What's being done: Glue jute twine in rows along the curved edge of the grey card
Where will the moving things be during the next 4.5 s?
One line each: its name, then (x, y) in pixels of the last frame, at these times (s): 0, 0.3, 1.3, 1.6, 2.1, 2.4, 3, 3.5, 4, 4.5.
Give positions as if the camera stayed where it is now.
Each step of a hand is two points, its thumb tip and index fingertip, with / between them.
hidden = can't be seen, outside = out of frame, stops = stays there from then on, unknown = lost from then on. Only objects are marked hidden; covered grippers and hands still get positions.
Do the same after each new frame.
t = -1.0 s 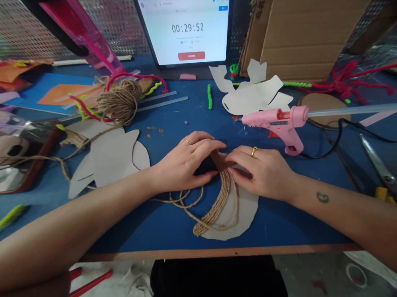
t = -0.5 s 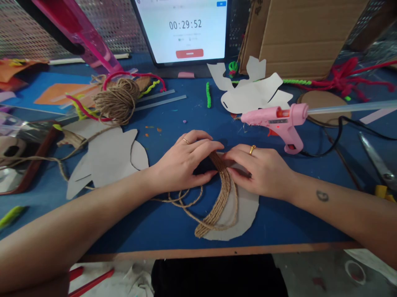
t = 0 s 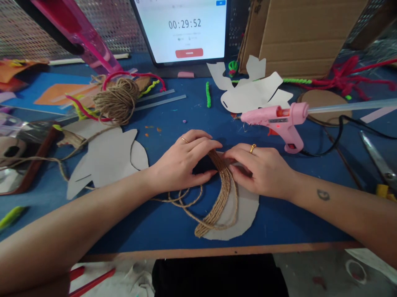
loose strand of jute twine: (234, 187) (235, 187) (236, 186) (236, 187) (237, 185) (236, 185) (234, 184) (232, 195) (213, 135) (204, 134)
left hand: (214, 168)/(221, 148) (215, 168)/(221, 147) (216, 186)/(224, 170) (217, 189)/(229, 171) (216, 185)/(227, 171) (217, 183)/(224, 169) (226, 229)/(216, 205) (225, 198)/(222, 204) (215, 136)/(207, 143) (202, 135)/(206, 133)
right hand: (234, 166)/(224, 159) (237, 165)/(225, 159) (241, 159)/(235, 166) (242, 159)/(235, 166) (241, 163)/(235, 169) (240, 168)/(233, 171) (242, 161)/(235, 165) (243, 160)/(235, 165) (246, 152)/(240, 152) (317, 161)/(334, 165)

